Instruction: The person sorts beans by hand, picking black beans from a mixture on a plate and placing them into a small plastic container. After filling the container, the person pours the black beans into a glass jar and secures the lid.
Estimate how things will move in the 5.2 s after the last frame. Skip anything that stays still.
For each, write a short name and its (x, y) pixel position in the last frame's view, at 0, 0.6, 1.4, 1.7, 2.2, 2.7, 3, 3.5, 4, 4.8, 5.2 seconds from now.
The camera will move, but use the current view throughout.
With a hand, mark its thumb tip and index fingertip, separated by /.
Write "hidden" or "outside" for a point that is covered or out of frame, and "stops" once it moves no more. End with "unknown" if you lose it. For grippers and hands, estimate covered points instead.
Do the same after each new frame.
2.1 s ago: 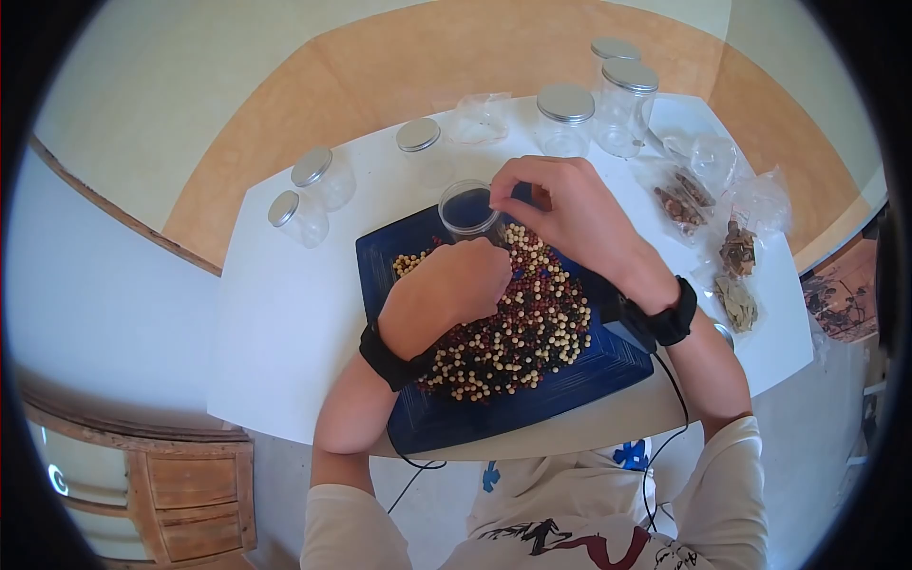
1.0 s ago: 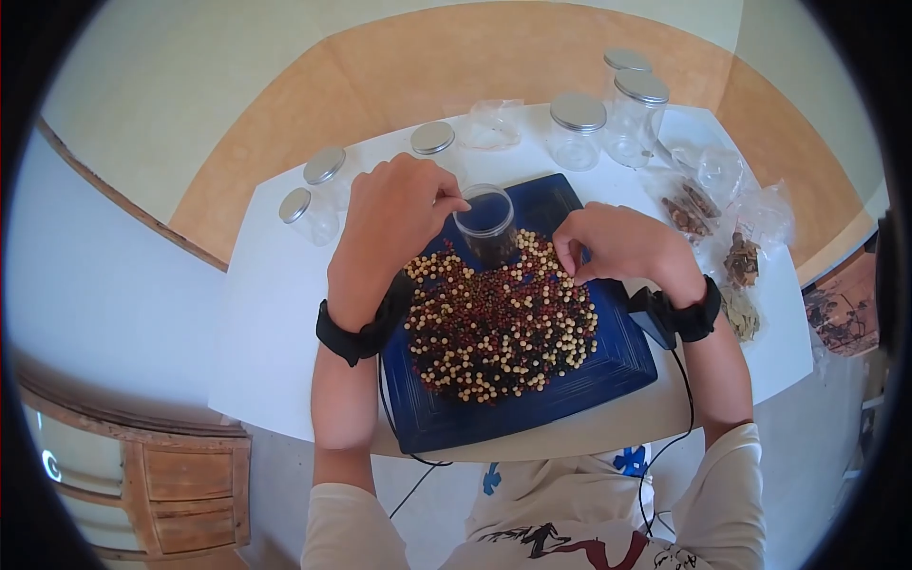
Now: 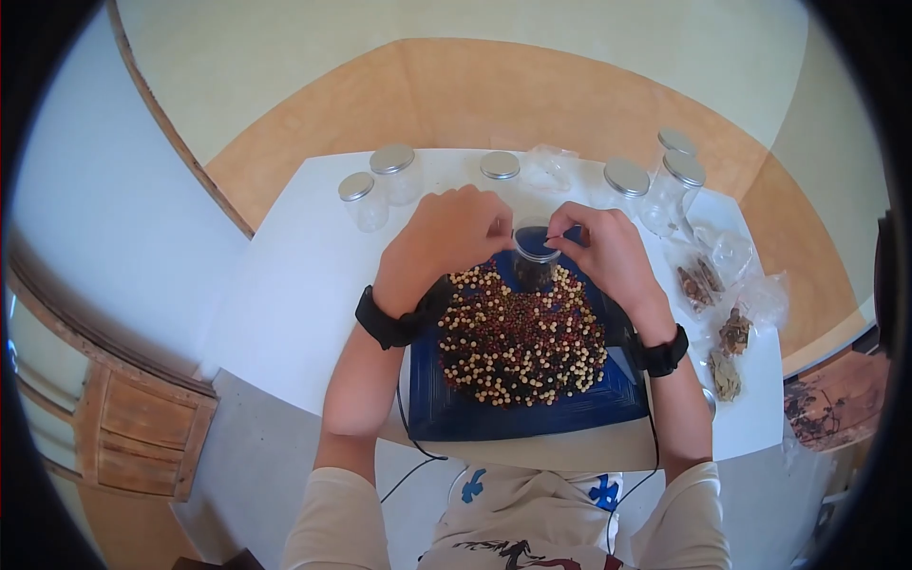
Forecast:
left hand: (502, 245)/(495, 239) (466, 298)/(477, 293) (517, 216)/(513, 208) (519, 216)/(516, 207) (470, 274)/(475, 265) (446, 291)/(453, 285) (450, 293)/(460, 282) (450, 289)/(459, 277) (470, 267)/(471, 254) (521, 228)/(519, 223) (490, 248)/(491, 241)
right hand: (554, 245)/(558, 231) (552, 256)/(553, 244) (557, 322)/(549, 318) (548, 314)/(543, 308) (546, 321)/(537, 313) (558, 256)/(555, 245) (560, 246)/(557, 233) (561, 265)/(556, 252) (562, 287)/(557, 279) (567, 309)/(557, 304) (572, 324)/(566, 315)

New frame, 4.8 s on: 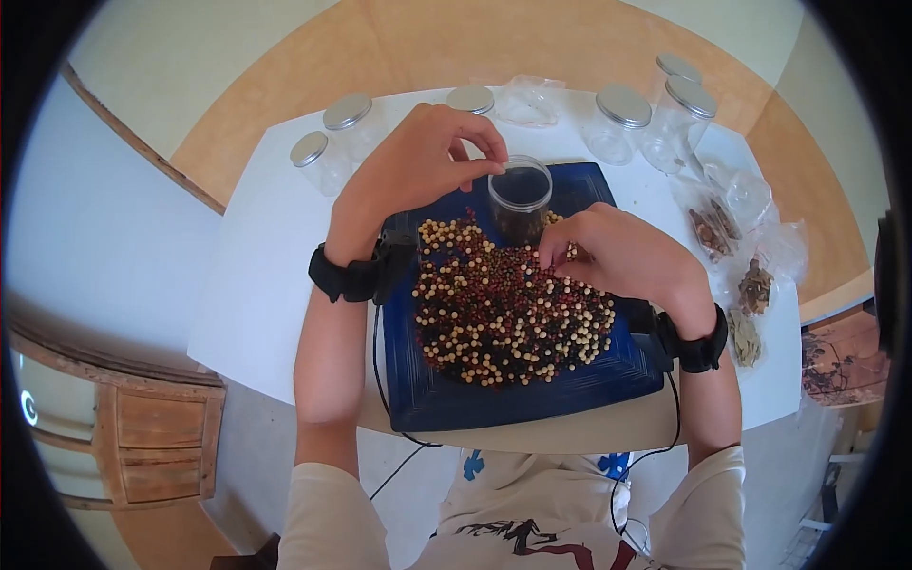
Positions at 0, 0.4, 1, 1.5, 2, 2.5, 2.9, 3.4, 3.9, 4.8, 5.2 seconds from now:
left hand: (496, 172)/(493, 166) (459, 200)/(460, 191) (418, 247)/(429, 235) (407, 263)/(418, 242) (406, 267)/(416, 243) (419, 243)/(419, 222) (486, 157)/(475, 135) (497, 160)/(485, 139) (440, 235)/(447, 226) (422, 247)/(430, 231) (456, 167)/(452, 158)
right hand: (563, 268)/(550, 263) (570, 284)/(562, 274) (567, 275)/(558, 267) (547, 199)/(555, 181) (550, 193)/(557, 182) (564, 267)/(558, 258) (566, 276)/(553, 268) (564, 277)/(550, 275) (547, 193)/(547, 182) (552, 188)/(551, 178) (545, 210)/(542, 199)

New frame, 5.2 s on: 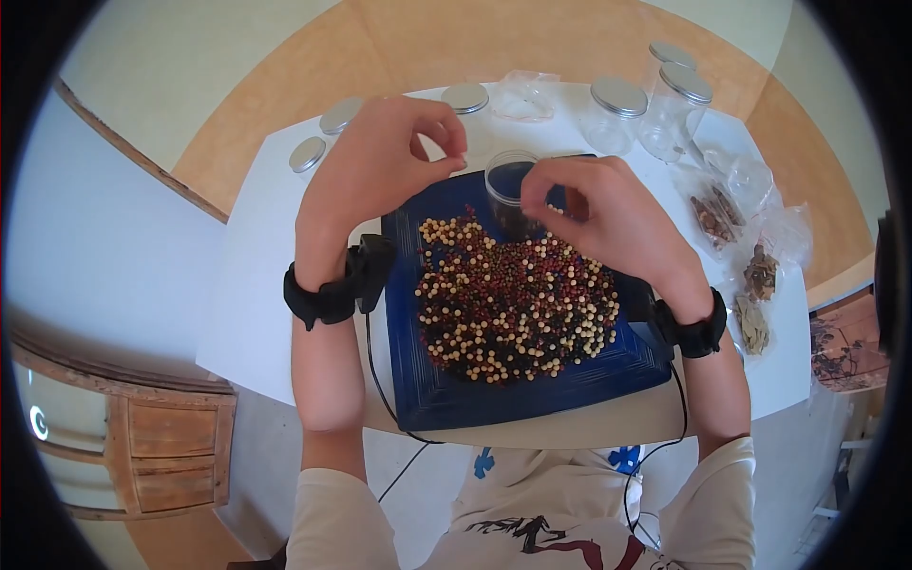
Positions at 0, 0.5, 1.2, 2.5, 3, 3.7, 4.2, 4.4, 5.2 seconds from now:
black bean: (465, 157) (504, 155) hidden hidden hidden hidden hidden hidden hidden
left hand: (451, 165)/(447, 156) (496, 159)/(489, 147) (465, 177)/(461, 171) (444, 241)/(445, 227) (496, 159)/(483, 150) (461, 167)/(452, 157) (429, 268)/(439, 245) (431, 270)/(440, 247) (453, 189)/(452, 173)
right hand: (542, 203)/(538, 192) (565, 280)/(555, 272) (548, 212)/(542, 201) (554, 285)/(543, 275) (553, 288)/(542, 278) (541, 200)/(538, 192) (545, 181)/(548, 171) (545, 183)/(546, 172) (553, 273)/(545, 271)

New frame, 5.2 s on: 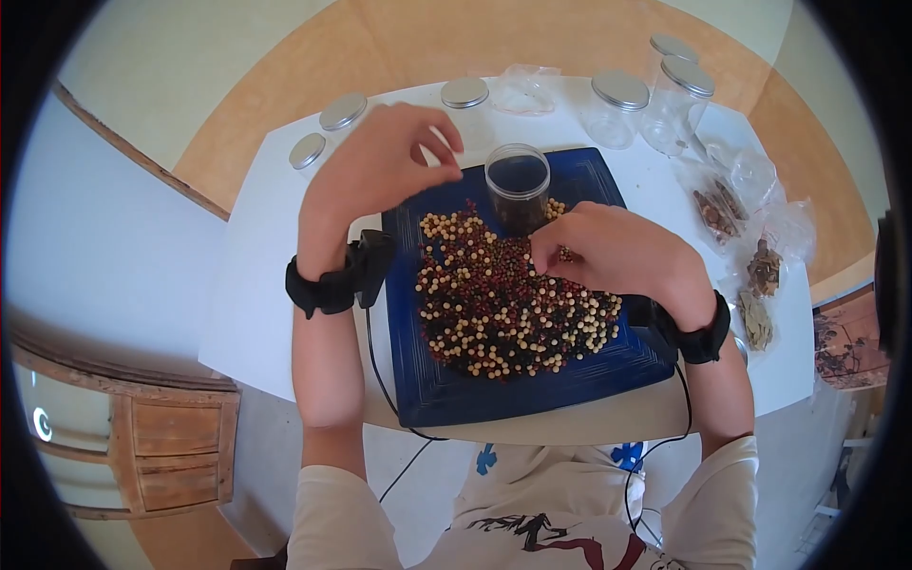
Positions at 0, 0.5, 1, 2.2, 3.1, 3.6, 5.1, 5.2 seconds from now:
left hand: (453, 183)/(451, 168) (493, 152)/(483, 139) (465, 165)/(456, 156) (458, 265)/(460, 259) (489, 171)/(485, 168) (492, 157)/(492, 154) (508, 285)/(516, 278) (508, 286)/(516, 279)
right hand: (555, 268)/(546, 266) (567, 269)/(553, 267) (563, 270)/(552, 268) (532, 244)/(524, 232) (547, 286)/(537, 280) (549, 287)/(539, 281) (552, 176)/(553, 170) (551, 180)/(552, 171)

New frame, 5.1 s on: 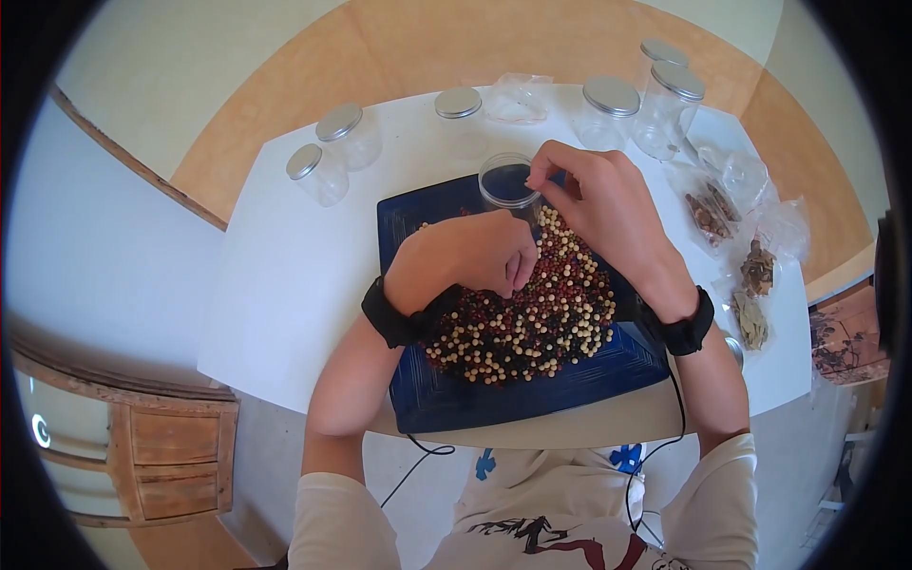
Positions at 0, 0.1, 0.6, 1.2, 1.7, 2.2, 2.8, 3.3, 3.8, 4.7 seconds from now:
left hand: (503, 292)/(511, 285) (503, 293)/(510, 286) (500, 295)/(513, 284) (483, 275)/(486, 265) (500, 172)/(496, 162) (486, 175)/(480, 163) (497, 290)/(504, 287) (472, 293)/(481, 283) (483, 286)/(484, 281) (486, 286)/(482, 278)
right hand: (543, 185)/(545, 178) (543, 188)/(544, 179) (554, 246)/(553, 234) (544, 284)/(537, 279) (531, 287)/(526, 285) (530, 246)/(529, 242) (540, 191)/(538, 177) (563, 273)/(555, 267) (563, 279)/(552, 273) (540, 189)/(536, 172)

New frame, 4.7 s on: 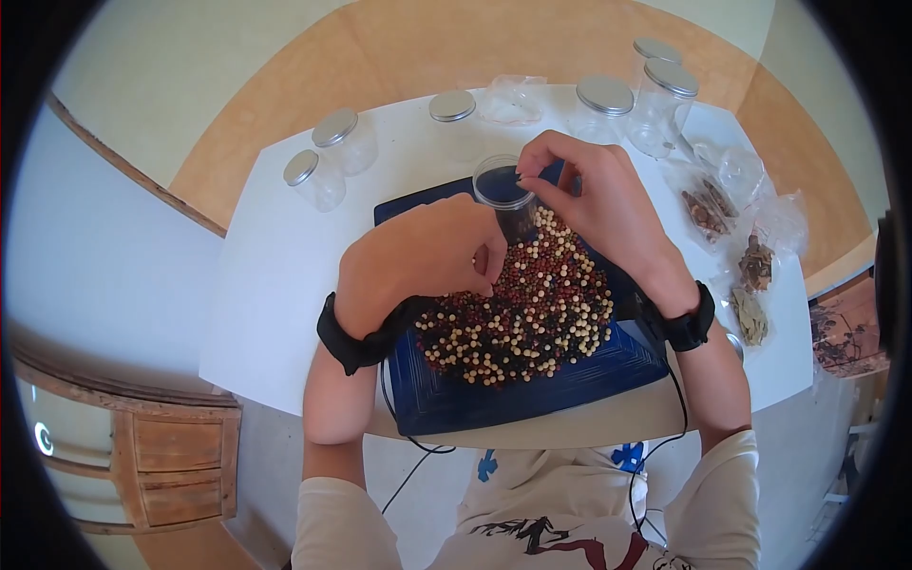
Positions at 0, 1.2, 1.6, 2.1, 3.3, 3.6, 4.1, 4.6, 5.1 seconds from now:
left hand: (483, 288)/(479, 280) (490, 177)/(469, 176) (518, 239)/(507, 230) (496, 281)/(497, 285) (488, 287)/(496, 283) (491, 286)/(496, 285) (492, 283)/(497, 283) (487, 279)/(490, 277) (492, 177)/(485, 167)
right hand: (534, 190)/(529, 173) (583, 278)/(573, 271) (572, 278)/(563, 273) (543, 219)/(540, 209) (584, 282)/(574, 271) (557, 243)/(548, 234) (533, 185)/(532, 174) (554, 216)/(548, 207) (577, 278)/(569, 271)

